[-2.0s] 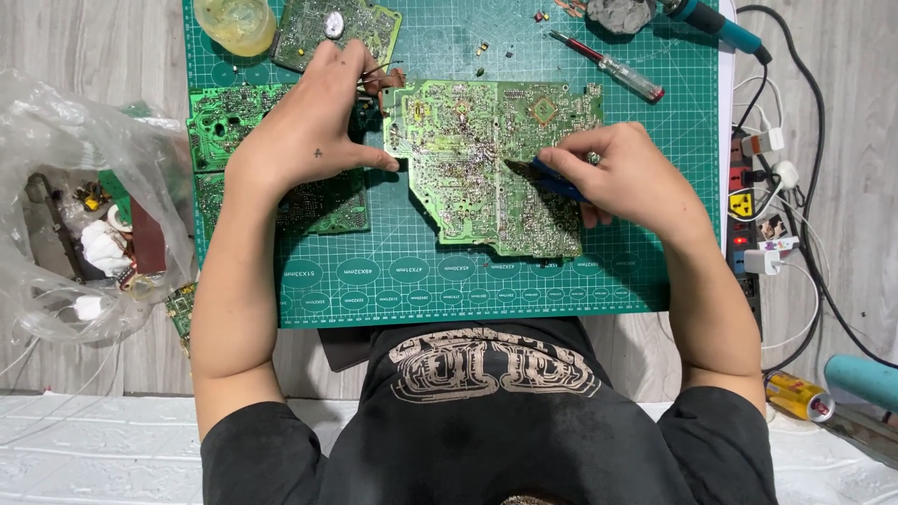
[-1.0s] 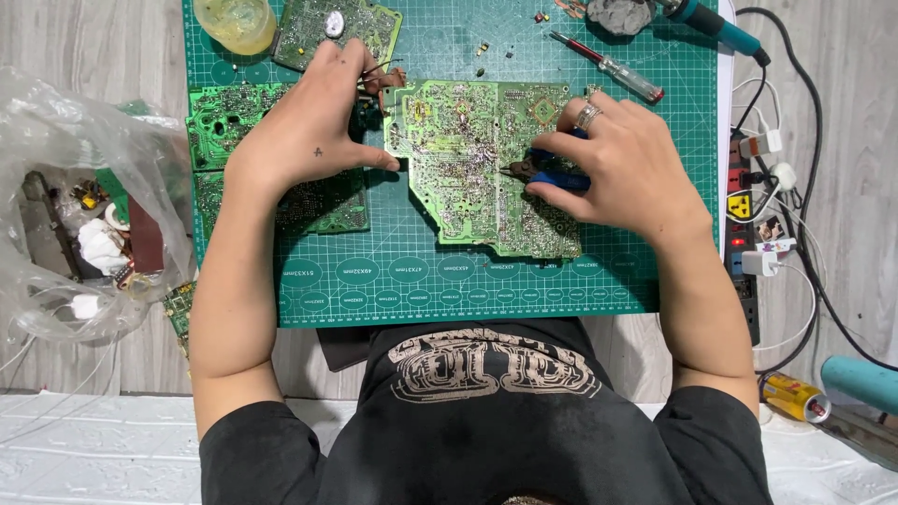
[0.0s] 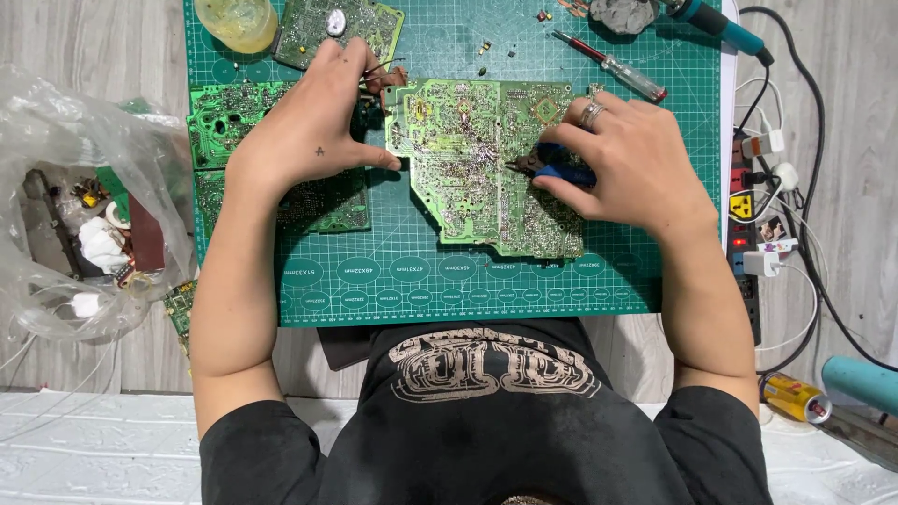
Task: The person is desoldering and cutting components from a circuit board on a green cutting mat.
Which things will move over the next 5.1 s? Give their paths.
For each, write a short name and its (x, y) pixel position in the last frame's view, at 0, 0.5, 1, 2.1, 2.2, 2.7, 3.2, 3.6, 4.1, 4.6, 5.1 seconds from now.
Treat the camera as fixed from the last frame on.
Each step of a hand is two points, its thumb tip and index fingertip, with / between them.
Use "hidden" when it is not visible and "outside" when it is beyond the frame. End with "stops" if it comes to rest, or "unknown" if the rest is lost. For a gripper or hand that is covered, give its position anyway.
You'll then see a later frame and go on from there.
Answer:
blue-handled flush cutters: (550, 168) (544, 175) (549, 145) (546, 165) (544, 168) (545, 170) (547, 172) (547, 171) (544, 167) (555, 151) (565, 160)
right hand: (533, 180)/(548, 138) (528, 187)/(552, 159) (531, 156)/(553, 119) (530, 179)/(532, 136) (530, 182)/(531, 138) (533, 184)/(536, 145) (533, 182)/(537, 148) (536, 182)/(542, 150) (530, 180)/(535, 137) (541, 162)/(551, 129) (557, 174)/(557, 133)

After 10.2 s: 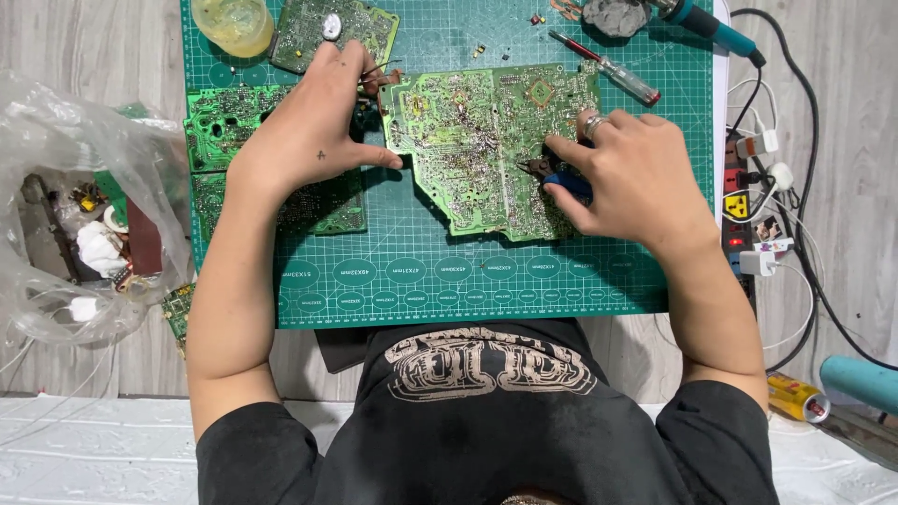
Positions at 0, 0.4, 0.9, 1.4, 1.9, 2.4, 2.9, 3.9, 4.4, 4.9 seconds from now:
right hand: (547, 187)/(550, 138) (541, 188)/(554, 145) (543, 188)/(566, 157) (548, 189)/(562, 151) (552, 184)/(572, 157) (555, 182)/(574, 143) (547, 181)/(571, 147) (554, 171)/(563, 156) (549, 183)/(564, 141) (545, 183)/(582, 170)

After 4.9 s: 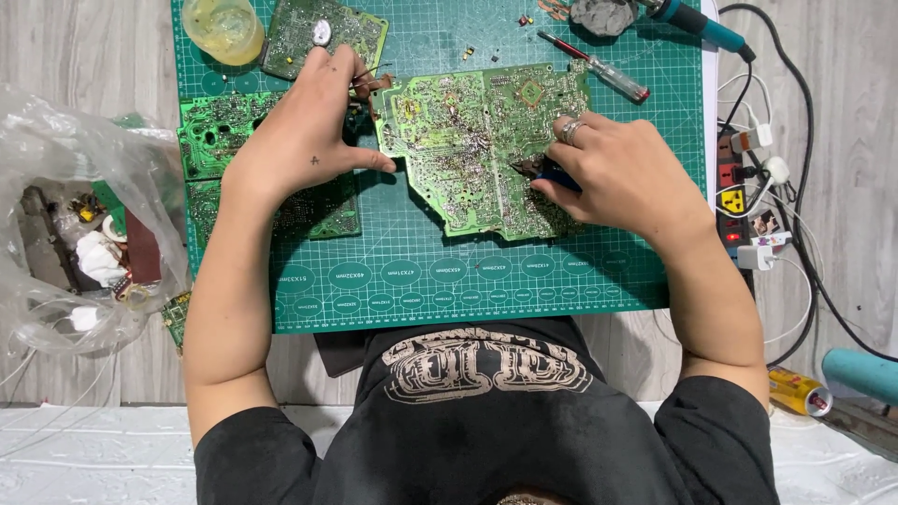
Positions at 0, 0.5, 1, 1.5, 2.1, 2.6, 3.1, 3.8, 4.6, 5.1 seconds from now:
right hand: (536, 182)/(572, 168) (543, 170)/(560, 164) (532, 182)/(556, 144) (521, 183)/(554, 175) (526, 180)/(555, 148) (534, 176)/(549, 137) (531, 174)/(552, 149) (535, 178)/(548, 138) (538, 169)/(555, 134) (537, 168)/(552, 129)

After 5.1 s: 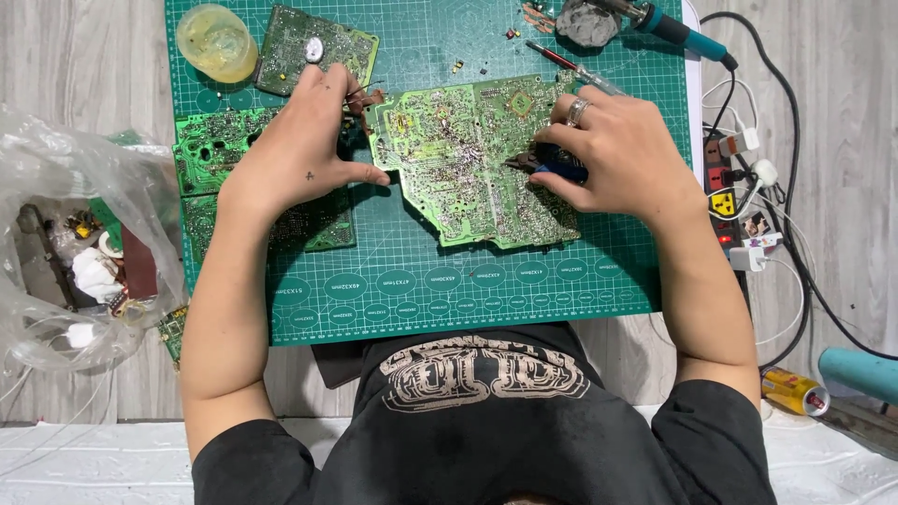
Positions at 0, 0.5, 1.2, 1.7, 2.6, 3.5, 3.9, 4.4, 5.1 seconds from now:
right hand: (528, 177)/(541, 139) (530, 177)/(547, 148) (527, 175)/(541, 145) (520, 180)/(534, 141) (526, 160)/(546, 123) (525, 169)/(539, 131) (524, 169)/(539, 133) (529, 166)/(545, 138) (538, 157)/(532, 119)

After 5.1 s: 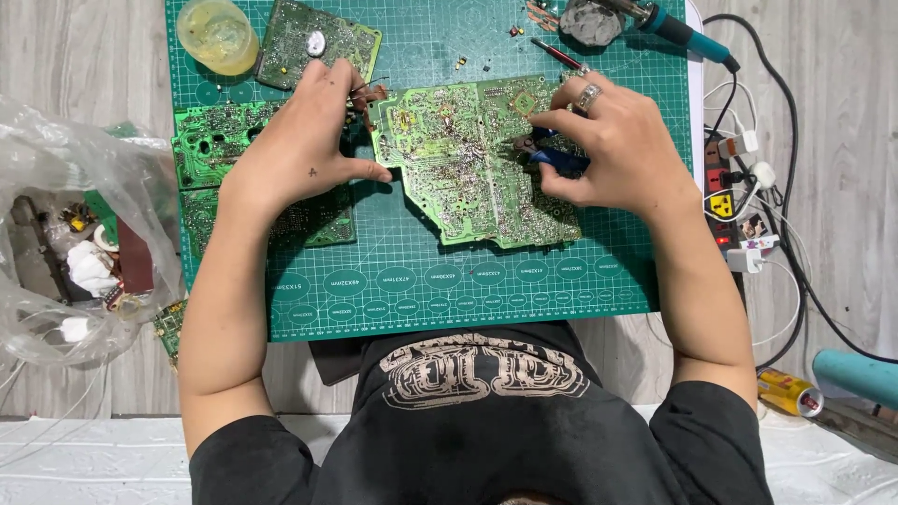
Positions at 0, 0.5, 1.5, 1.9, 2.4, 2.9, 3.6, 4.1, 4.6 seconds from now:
large green circuit board: (481, 161) (478, 156) (455, 126) stops
blue-handled flush cutters: (550, 153) (566, 159) (531, 178) (522, 185) (528, 186) (524, 190) (525, 192) (522, 195) (517, 196)
metal tweezers: (358, 88) (353, 100) (326, 104) (316, 105) (307, 75) (307, 96) (316, 87) stops
left hand: (390, 184)/(361, 108) (386, 171)/(353, 93) (359, 144)/(316, 79) (361, 140)/(313, 70) (302, 70)/(318, 62) (330, 74)/(321, 58) (365, 145)/(340, 14) (365, 146)/(346, 22) (366, 147)/(348, 31)
right hand: (541, 156)/(535, 117) (558, 163)/(545, 134) (515, 185)/(506, 149) (509, 195)/(503, 158) (513, 198)/(506, 162) (516, 201)/(509, 168) (509, 205)/(508, 170) (511, 204)/(513, 176) (514, 207)/(541, 191)

